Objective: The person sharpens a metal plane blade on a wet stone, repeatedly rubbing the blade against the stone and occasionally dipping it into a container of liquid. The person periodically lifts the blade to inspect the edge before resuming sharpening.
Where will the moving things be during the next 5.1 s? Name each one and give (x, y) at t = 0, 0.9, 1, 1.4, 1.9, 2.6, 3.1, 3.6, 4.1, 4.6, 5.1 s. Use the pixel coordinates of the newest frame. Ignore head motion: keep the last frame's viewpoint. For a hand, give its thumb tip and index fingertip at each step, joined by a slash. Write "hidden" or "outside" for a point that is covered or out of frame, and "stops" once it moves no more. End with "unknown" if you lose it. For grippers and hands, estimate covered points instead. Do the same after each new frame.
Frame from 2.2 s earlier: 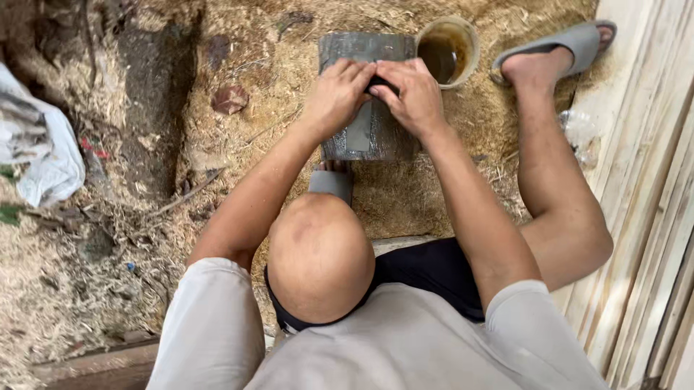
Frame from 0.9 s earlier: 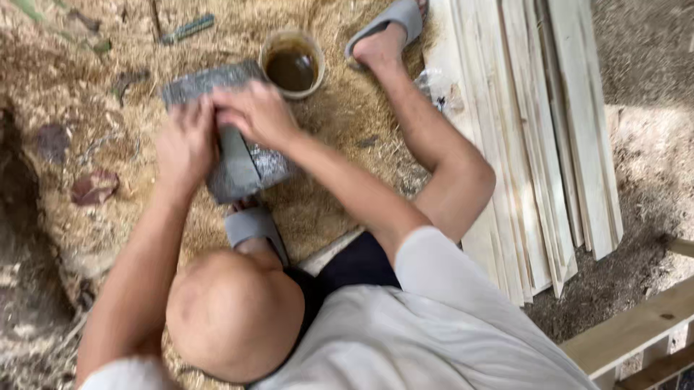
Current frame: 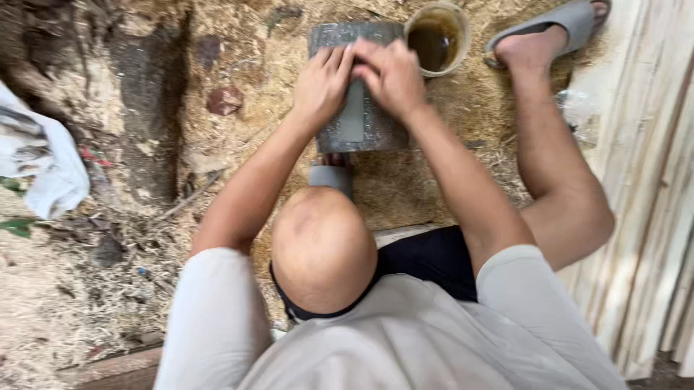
plane blade in black holder: (357, 63) (355, 53) (351, 74) (353, 57) (352, 77) (353, 107) (354, 73) (355, 61) (357, 70) (357, 141) (358, 76)
left hand: (346, 92)/(347, 62) (333, 92)/(340, 61) (336, 90)/(343, 61) (337, 88)/(346, 57) (335, 93)/(345, 61) (337, 117)/(348, 88) (340, 88)/(351, 62) (337, 84)/(347, 61) (334, 85)/(357, 61) (345, 125)/(367, 105) (351, 71)/(363, 51)
right hand: (349, 83)/(347, 62) (345, 83)/(341, 60) (345, 88)/(343, 63) (343, 76)/(342, 46) (347, 93)/(346, 64) (359, 117)/(350, 91) (350, 86)/(351, 61) (347, 80)/(350, 60) (385, 32)/(391, 29) (422, 33)/(414, 26) (389, 39)/(380, 54)

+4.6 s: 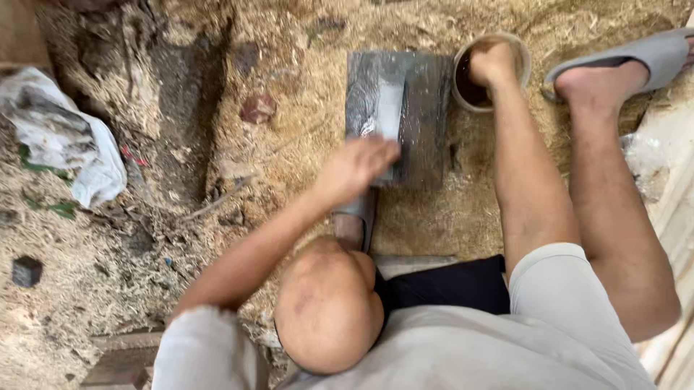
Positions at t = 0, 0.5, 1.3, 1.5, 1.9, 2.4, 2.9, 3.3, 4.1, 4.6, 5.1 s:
plane blade in black holder: (387, 168) (395, 102) (401, 169) (400, 96) (394, 115) (403, 96) (391, 118) (394, 86) (387, 122) (401, 94) (401, 79)
left hand: (376, 149)/(402, 133) (389, 97)/(404, 77) (381, 157)/(408, 140) (380, 107)/(400, 91) (373, 118)/(398, 110) (393, 120)/(405, 93) (383, 144)/(385, 122) (387, 110)/(387, 86) (379, 131)/(392, 105) (387, 123)/(390, 102) (392, 105)/(394, 80)
right hand: (473, 52)/(465, 42) (434, 67)/(422, 80) (395, 161)/(406, 135) (395, 115)/(408, 88) (393, 129)/(403, 105) (397, 112)/(405, 85) (383, 133)/(397, 102) (384, 108)/(392, 81) (389, 133)/(389, 116) (391, 114)/(394, 91) (390, 101)/(399, 82)

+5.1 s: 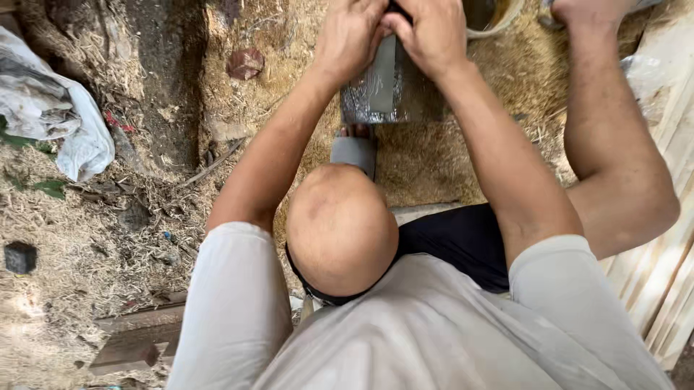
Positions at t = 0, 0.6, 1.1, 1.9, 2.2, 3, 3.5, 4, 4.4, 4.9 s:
plane blade in black holder: (394, 9) (380, 91) (381, 119) (387, 59) (385, 46) (380, 113) hidden hidden hidden hidden
left hand: (387, 41)/(387, 9) (374, 92)/(380, 60) (376, 104)/(380, 76) (371, 74)/(381, 44) (368, 65)/(377, 40) (373, 100)/(386, 74) (368, 85)/(381, 61) (366, 66)/(369, 62) (363, 81)/(373, 64) (365, 49)/(371, 37)
right hand: (384, 35)/(392, 13) (378, 93)/(381, 69) (376, 110)/(377, 85) (384, 67)/(382, 45) (380, 57)/(385, 41) (377, 104)/(380, 83) (387, 87)/(389, 75) (387, 53)/(397, 55) (385, 80)/(385, 60) (363, 39)/(367, 21)

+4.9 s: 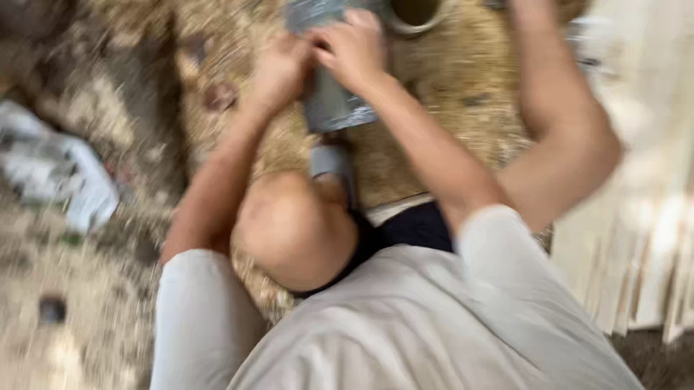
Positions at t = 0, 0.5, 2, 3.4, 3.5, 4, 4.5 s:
plane blade in black holder: hidden outside (374, 25) (410, 21) (422, 1) outside outside
left hand: (317, 66)/(321, 54) outside (360, 58)/(353, 15) (409, 35)/outside outside outside outside
right hand: (311, 58)/(310, 40) outside (417, 2)/outside (456, 8)/(428, 1) (442, 13)/outside (430, 14)/outside (424, 35)/(438, 1)

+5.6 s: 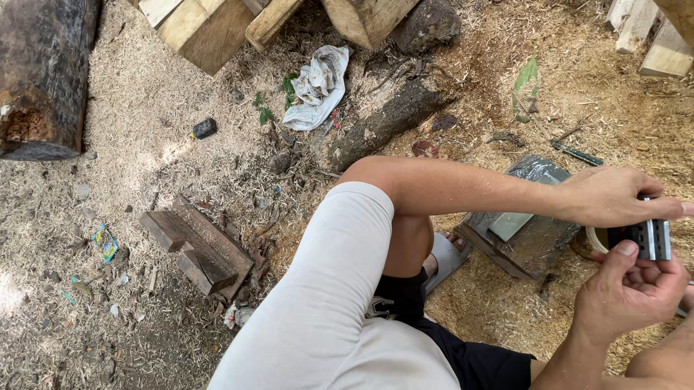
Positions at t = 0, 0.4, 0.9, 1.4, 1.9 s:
plane blade in black holder: (639, 237) (639, 236) (587, 226) (533, 226) (509, 238)
left hand: (693, 212)/(653, 224) (687, 214)/(650, 223) (577, 226)/(584, 217) (516, 230)/(530, 209) (487, 243)/(511, 226)
right hand: (630, 246)/(648, 247) (629, 245)/(645, 245) (577, 248)/(597, 240) (532, 241)/(538, 234) (560, 244)/(558, 241)

